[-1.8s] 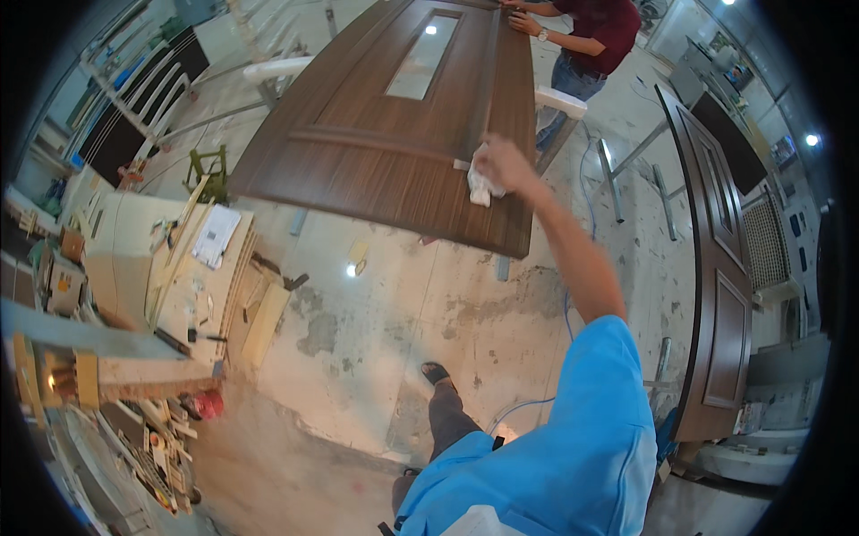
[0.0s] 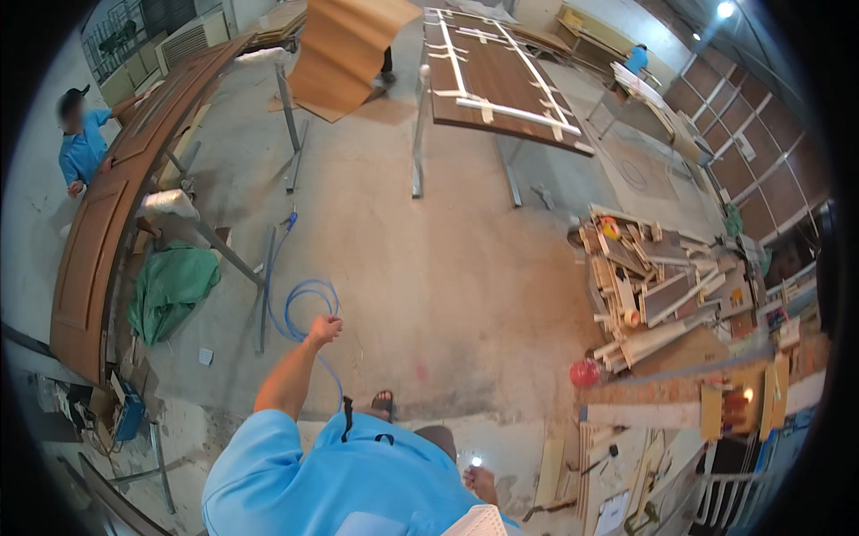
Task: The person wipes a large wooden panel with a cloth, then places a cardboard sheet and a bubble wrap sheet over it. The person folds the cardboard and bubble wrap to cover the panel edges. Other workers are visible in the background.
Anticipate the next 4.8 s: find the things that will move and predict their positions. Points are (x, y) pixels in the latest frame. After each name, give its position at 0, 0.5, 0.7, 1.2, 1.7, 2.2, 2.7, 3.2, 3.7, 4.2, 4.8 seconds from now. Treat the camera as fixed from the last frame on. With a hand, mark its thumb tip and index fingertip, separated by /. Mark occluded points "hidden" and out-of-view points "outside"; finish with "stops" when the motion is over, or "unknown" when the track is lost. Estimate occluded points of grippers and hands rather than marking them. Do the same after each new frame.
large brown corrugated cardboard sheet: (342, 51) (342, 51) (342, 51) (342, 51) (344, 26) (344, 19) (363, 27) (362, 22) (342, 13) (370, 21) (350, 14)
left hand: (339, 321)/(340, 323) (300, 310)/(302, 315) (315, 311)/(318, 315) (286, 168)/(289, 171) (330, 54)/(328, 59) (341, 25)/(340, 30) (357, 23)/(358, 30) (366, 3)/(368, 10) (338, 6)/(337, 12) (373, 32)/(371, 36) (341, 27)/(342, 28)
right hand: (469, 466)/(467, 466) (462, 285)/(461, 288) (395, 161)/(396, 159) (389, 46)/(396, 38) (387, 20)/(390, 20) (348, 41)/(347, 37) (369, 66)/(377, 74) (395, 85)/(385, 92) (408, 92)/(405, 98) (404, 81)/(406, 84) (397, 112)/(400, 115)

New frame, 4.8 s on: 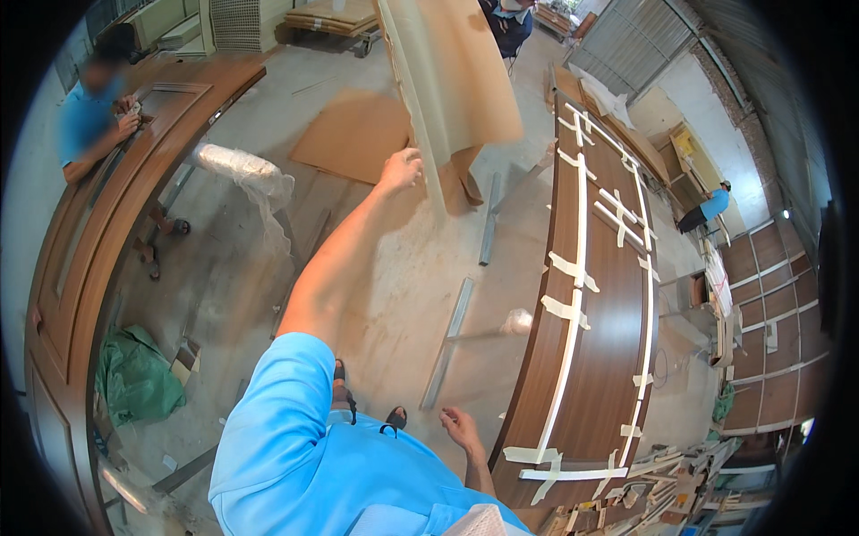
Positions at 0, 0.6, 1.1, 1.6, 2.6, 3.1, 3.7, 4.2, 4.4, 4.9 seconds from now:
large brown corrugated cardboard sheet: (450, 94) (561, 1) stops
left hand: (417, 162)/(419, 156) (310, 366)/(310, 374) (306, 371)/(308, 370) (313, 372)/(315, 369) (311, 371)/(313, 371) (311, 373)/(312, 374) (311, 369)/(313, 369) (313, 372)/(314, 374) stops
right hand: (440, 416)/(443, 409) (431, 415)/(433, 408) (432, 412)/(432, 408) (432, 423)/(431, 423) (434, 431)/(431, 431) (430, 434)/(428, 436) (430, 431)/(427, 432) (431, 436)/(428, 437) (434, 435)/(431, 436) (435, 431)/(432, 431)

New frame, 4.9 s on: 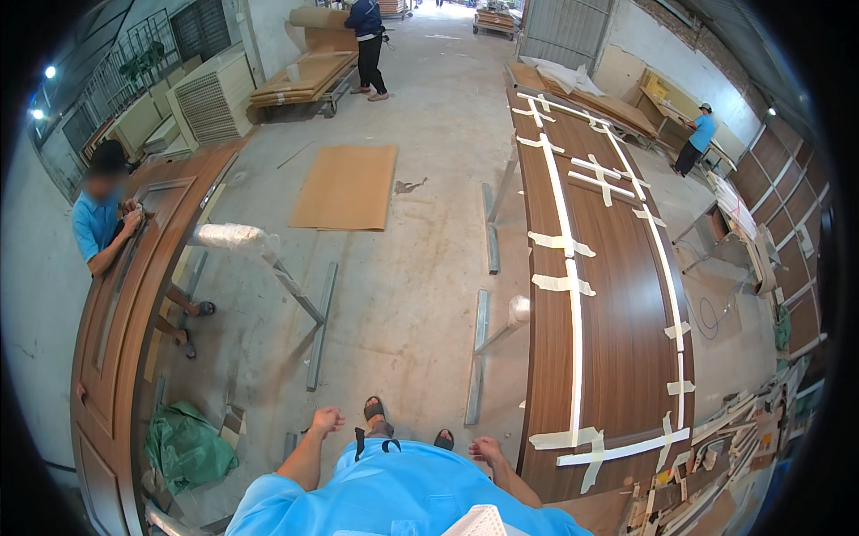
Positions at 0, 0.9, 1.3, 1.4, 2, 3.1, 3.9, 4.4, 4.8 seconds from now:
large brown corrugated cardboard sheet: (345, 188) (345, 188) (345, 188) (345, 188) (345, 188) (345, 188) (372, 67) (387, 75) (383, 65)
left hand: (338, 409)/(340, 410) (340, 410)/(344, 411) (329, 410)/(333, 410) (325, 413)/(329, 412) (328, 369)/(332, 370) (342, 140)/(321, 135) (405, 36)/(398, 30) (399, 149)/(393, 140) (396, 62)/(399, 63)
right hand: (473, 441)/(471, 442) (477, 443)/(475, 446) (460, 420)/(457, 423) (463, 402)/(461, 405) (469, 369)/(467, 373) (465, 232)/(465, 243) (396, 87)/(407, 80) outside (393, 174)/(419, 156)

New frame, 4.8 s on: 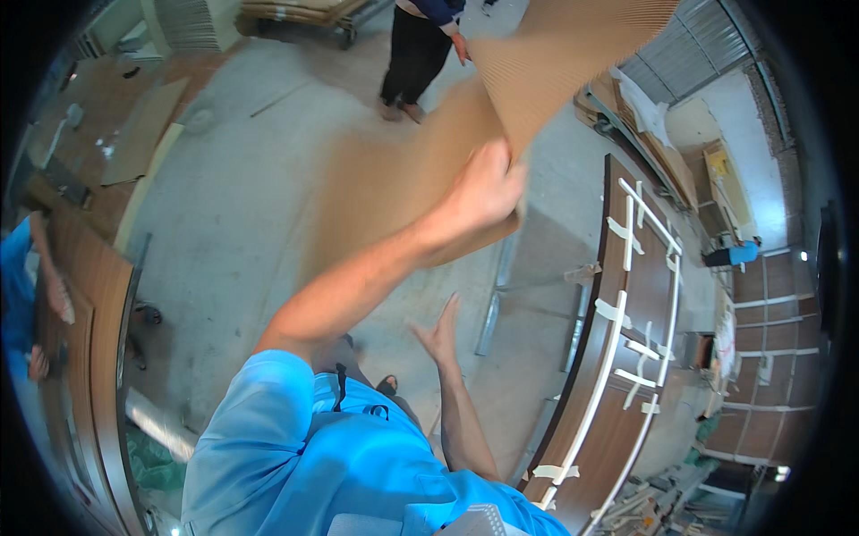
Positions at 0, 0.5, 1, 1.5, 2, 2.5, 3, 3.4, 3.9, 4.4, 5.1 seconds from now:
large brown corrugated cardboard sheet: (476, 141) (568, 152) (508, 230) (449, 259) (453, 258) (456, 336) (419, 321) (431, 302) (445, 332) (432, 394) (431, 369)
left hand: (514, 162)/(516, 155) (689, 160)/(688, 157) (618, 334)/(616, 208) (411, 403)/(411, 390) (508, 414)/(518, 405) (460, 462)/(451, 411) (368, 476)/(366, 462) (338, 485)/(352, 481) (318, 520)/(337, 520) outside outside
right hand: (407, 323)/(457, 295) (403, 331)/(469, 300) (501, 326)/(501, 322) (481, 385)/(521, 339) (398, 462)/(442, 443) (449, 493)/(444, 486) (407, 446)/(428, 430) (402, 495)/(411, 495) outside outside outside

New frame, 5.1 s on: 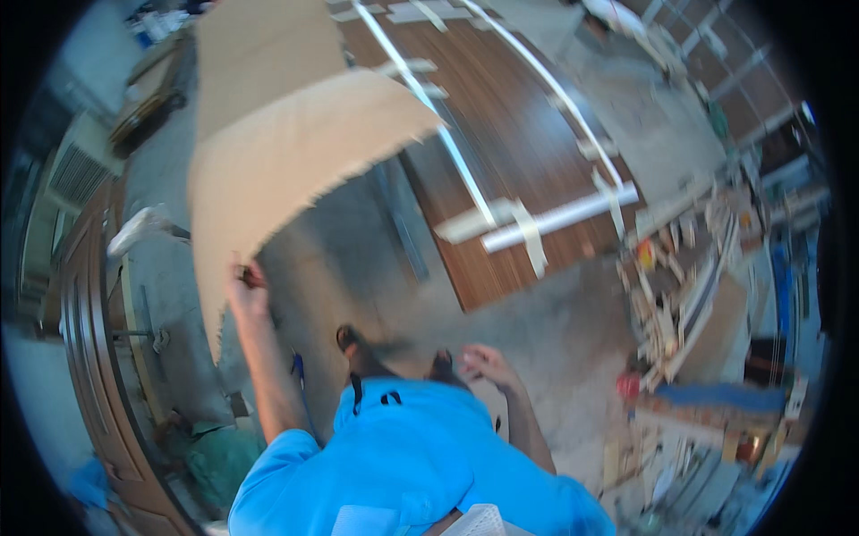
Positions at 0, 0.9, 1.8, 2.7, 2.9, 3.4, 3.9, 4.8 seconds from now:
large brown corrugated cardboard sheet: (282, 127) (289, 150) (318, 175) (315, 197) (314, 197) (336, 227) (341, 258) (396, 279)
brown wooden door with taped white strips: (490, 121) (479, 88) (492, 109) (482, 111) (483, 111) (481, 126) (481, 130) (493, 146)
left hand: (229, 254)/(235, 252) (283, 291)/(291, 284) (250, 316)/(255, 308) (265, 332)/(268, 325) (269, 336)/(272, 329) (274, 357)/(275, 348) (303, 413)/(296, 405) (522, 343)/(516, 341)
right hand: (467, 354)/(461, 349) (570, 257)/(554, 270) (573, 258)/(552, 268) (581, 245)/(560, 262) (580, 245)/(560, 261) (582, 244)/(565, 259) (580, 242)/(565, 257) (578, 236)/(561, 251)

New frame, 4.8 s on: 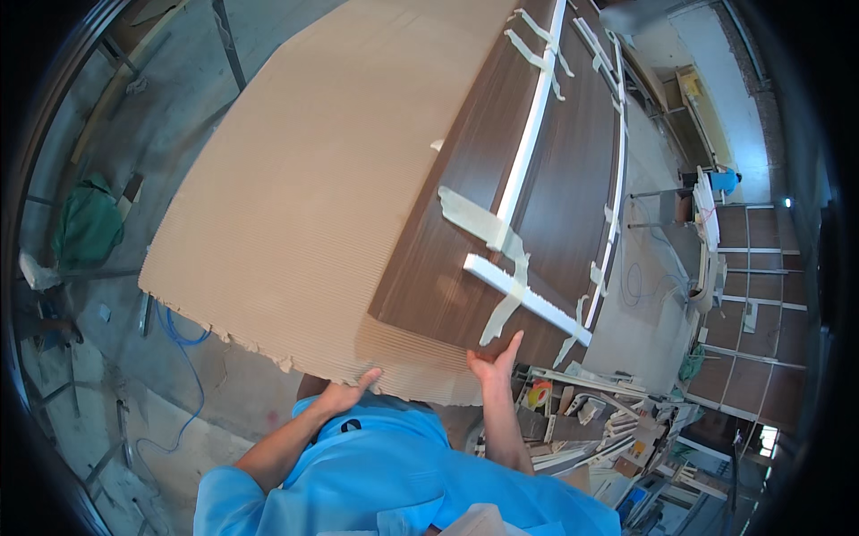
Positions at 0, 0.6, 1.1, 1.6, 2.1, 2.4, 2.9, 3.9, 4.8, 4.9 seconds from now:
large brown corrugated cardboard sheet: (329, 194) (350, 182) (359, 153) (327, 216) (322, 249) (325, 236) (341, 197) (344, 203) (323, 256) (325, 254)
brown wooden door with taped white strips: (537, 181) (544, 180) (557, 186) (535, 202) (525, 209) (528, 211) (536, 196) (552, 192) (536, 196) (538, 199)
left hand: (378, 371)/(376, 363) (458, 378)/(462, 376) (453, 380)/(456, 375) (466, 378)/(466, 381) (468, 382)/(469, 386) (472, 379)/(473, 389) (481, 375)/(482, 378) (419, 364)/(420, 356) (416, 374)/(419, 371) (416, 375)/(419, 371)
right hand: (524, 331)/(495, 327) (512, 327)/(480, 324) (501, 322)/(471, 317) (508, 321)/(479, 320) (514, 320)/(482, 324) (507, 323)/(477, 323) (512, 397)/(480, 406) (522, 337)/(487, 339) (521, 328)/(503, 331) (520, 328)/(502, 330)

